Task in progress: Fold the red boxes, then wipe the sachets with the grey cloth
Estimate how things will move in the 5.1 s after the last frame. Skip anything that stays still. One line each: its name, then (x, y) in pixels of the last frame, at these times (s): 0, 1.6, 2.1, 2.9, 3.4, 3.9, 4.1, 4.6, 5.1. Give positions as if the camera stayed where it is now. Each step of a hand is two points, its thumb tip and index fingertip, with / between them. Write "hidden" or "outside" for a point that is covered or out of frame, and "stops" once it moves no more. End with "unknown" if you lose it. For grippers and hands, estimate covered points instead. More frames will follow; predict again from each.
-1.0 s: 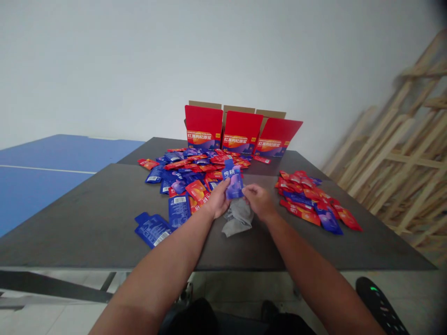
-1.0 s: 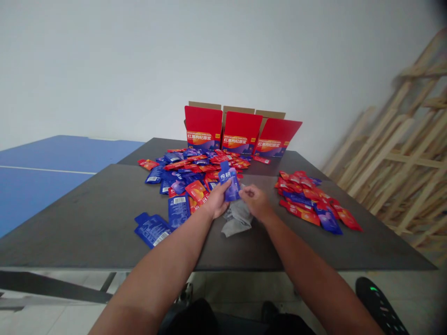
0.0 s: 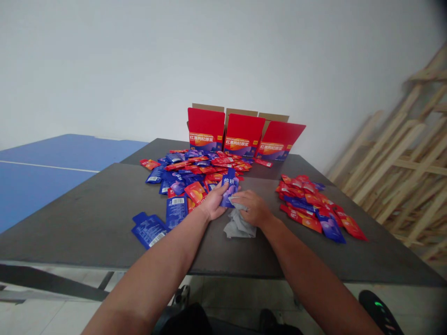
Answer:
grey cloth: (240, 222) (242, 212) (235, 215) (237, 214) (239, 210) (234, 214) (239, 211) (240, 210) (239, 216)
blue sachet: (228, 189) (230, 201) (227, 194) (231, 203) (225, 192) (228, 201) (230, 204) (225, 188) (231, 195)
left hand: (231, 183)/(234, 181) (235, 186)/(240, 195) (227, 181)/(238, 190) (237, 188)/(239, 198) (224, 182)/(231, 189) (236, 188)/(240, 193) (239, 189)/(240, 196) (229, 185)/(228, 181) (234, 188)/(237, 184)
right hand: (240, 208)/(230, 203) (247, 196)/(241, 187) (238, 204)/(232, 195) (244, 196)/(239, 188) (246, 193)/(246, 185) (239, 198)/(237, 189) (247, 191)/(246, 184) (247, 192)/(248, 184) (241, 202)/(233, 196)

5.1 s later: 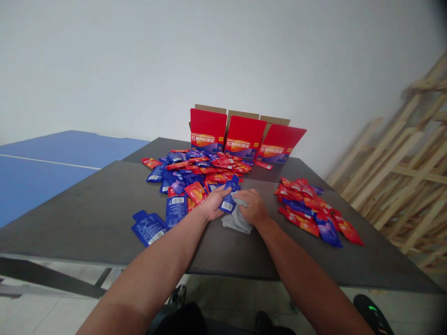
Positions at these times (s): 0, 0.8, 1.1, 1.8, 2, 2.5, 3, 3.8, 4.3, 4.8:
blue sachet: (230, 196) (225, 192) (229, 200) (225, 193) (227, 194) (229, 205) (225, 190) (246, 181) (269, 190) (268, 192)
left hand: (233, 190)/(236, 186) (224, 183)/(235, 186) (232, 187)/(242, 192) (225, 182)/(235, 189) (230, 186)/(237, 193) (240, 198)/(245, 192) (227, 187)/(234, 182) unknown
right hand: (240, 203)/(232, 197) (231, 215)/(222, 208) (239, 202)/(232, 194) (233, 211)/(223, 204) (231, 211)/(221, 204) (245, 197)/(240, 186) (240, 198)/(239, 188) (255, 187)/(251, 192) (275, 193)/(282, 191) (217, 196)/(214, 189)

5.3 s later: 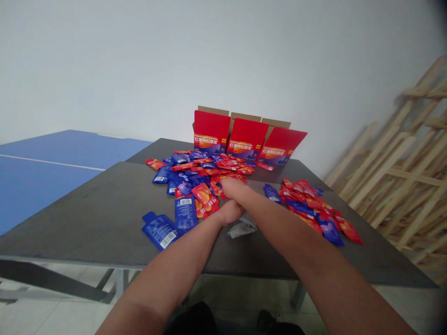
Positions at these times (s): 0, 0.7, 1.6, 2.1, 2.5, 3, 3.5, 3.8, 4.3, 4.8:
grey cloth: (242, 226) (240, 226) (241, 223) (243, 220) (245, 216) (245, 218) (241, 221) (244, 216) (246, 213) (238, 222)
blue sachet: (226, 191) (236, 192) (226, 191) (233, 197) (237, 206) (231, 197) (235, 201) (236, 206) (233, 198) (234, 193)
left hand: (246, 205)/(252, 202) (230, 182)/(243, 186) (220, 178)/(232, 179) (232, 183)/(244, 186) (238, 204)/(246, 196) (230, 189)/(239, 186) (236, 186)/(246, 192) (241, 190)/(250, 198) (232, 184)/(241, 190) (234, 189)/(243, 190)
right hand: (222, 191)/(219, 186) (243, 203)/(231, 195) (236, 215)/(233, 206) (238, 204)/(234, 197) (246, 194)/(245, 190) (242, 202)/(240, 195) (237, 203)/(232, 197) (245, 194)/(243, 189) (249, 193)/(248, 188) (231, 210)/(226, 204)

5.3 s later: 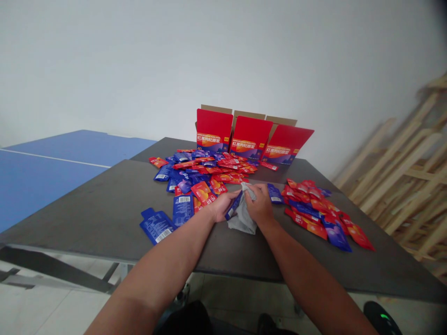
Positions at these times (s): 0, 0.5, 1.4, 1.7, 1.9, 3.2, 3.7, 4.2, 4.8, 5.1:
grey cloth: (243, 214) (247, 210) (247, 219) (248, 216) (250, 213) (246, 215) (247, 213) (239, 222) (246, 216) (246, 215)
blue sachet: (233, 206) (232, 196) (235, 195) (238, 201) (239, 203) (235, 205) (232, 195) (232, 194) (234, 207) (236, 204)
left hand: (243, 195)/(248, 194) (235, 191)/(241, 188) (239, 187)/(244, 188) (244, 193)/(247, 191) (246, 197)/(249, 195) (241, 190)/(245, 200) (232, 182)/(239, 190) (235, 186)/(241, 193) (243, 192)/(248, 199) (247, 197)/(247, 198)
right hand: (247, 192)/(245, 185) (256, 187)/(255, 183) (244, 201)/(238, 196) (248, 195)/(245, 190) (255, 190)/(253, 185) (247, 191)/(245, 188) (252, 190)/(250, 187) (231, 207)/(226, 204) (247, 191)/(245, 188) (253, 188)/(252, 187)

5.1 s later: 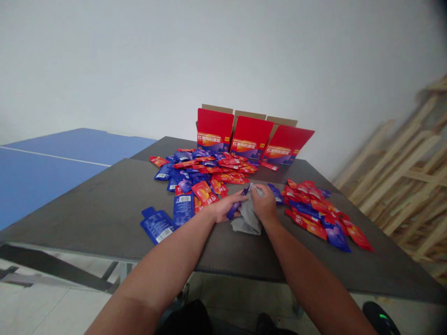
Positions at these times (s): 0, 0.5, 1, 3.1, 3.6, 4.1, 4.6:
blue sachet: (237, 204) (231, 193) (262, 184) (277, 189) stops
red sachet: (269, 166) (269, 166) (269, 166) (268, 166) (258, 168) (230, 182) (224, 181)
left hand: (247, 197)/(248, 198) (228, 185)/(235, 183) unknown
right hand: (253, 188)/(252, 187) (241, 200)/(242, 184) (260, 187)/(256, 177) (274, 169)/(276, 169) (268, 170)/(271, 169) (246, 193)/(248, 189) (245, 200)/(243, 188)

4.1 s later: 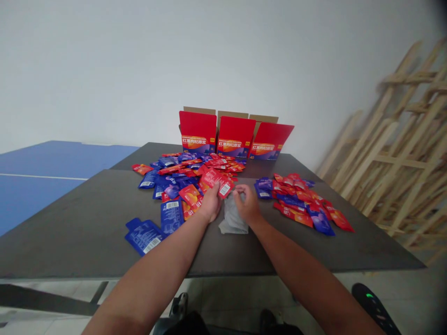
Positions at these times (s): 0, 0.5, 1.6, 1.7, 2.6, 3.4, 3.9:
grey cloth: (234, 217) (234, 214) (241, 213) (242, 209) (232, 219) (239, 211) (234, 214)
red sachet: (218, 182) (211, 183) (229, 199) (229, 200) (224, 194) (227, 202) (218, 192)
left hand: (220, 181)/(226, 183) (223, 188)/(214, 178) (231, 190)/(237, 191) (232, 191)/(236, 193) (226, 185)/(235, 192) (232, 190)/(234, 200) (218, 183)/(221, 187)
right hand: (234, 192)/(235, 188) (235, 199)/(231, 188) (238, 189)/(236, 185) (242, 186)/(241, 183) (225, 206)/(219, 201) (243, 185)/(243, 183) (232, 198)/(229, 194)

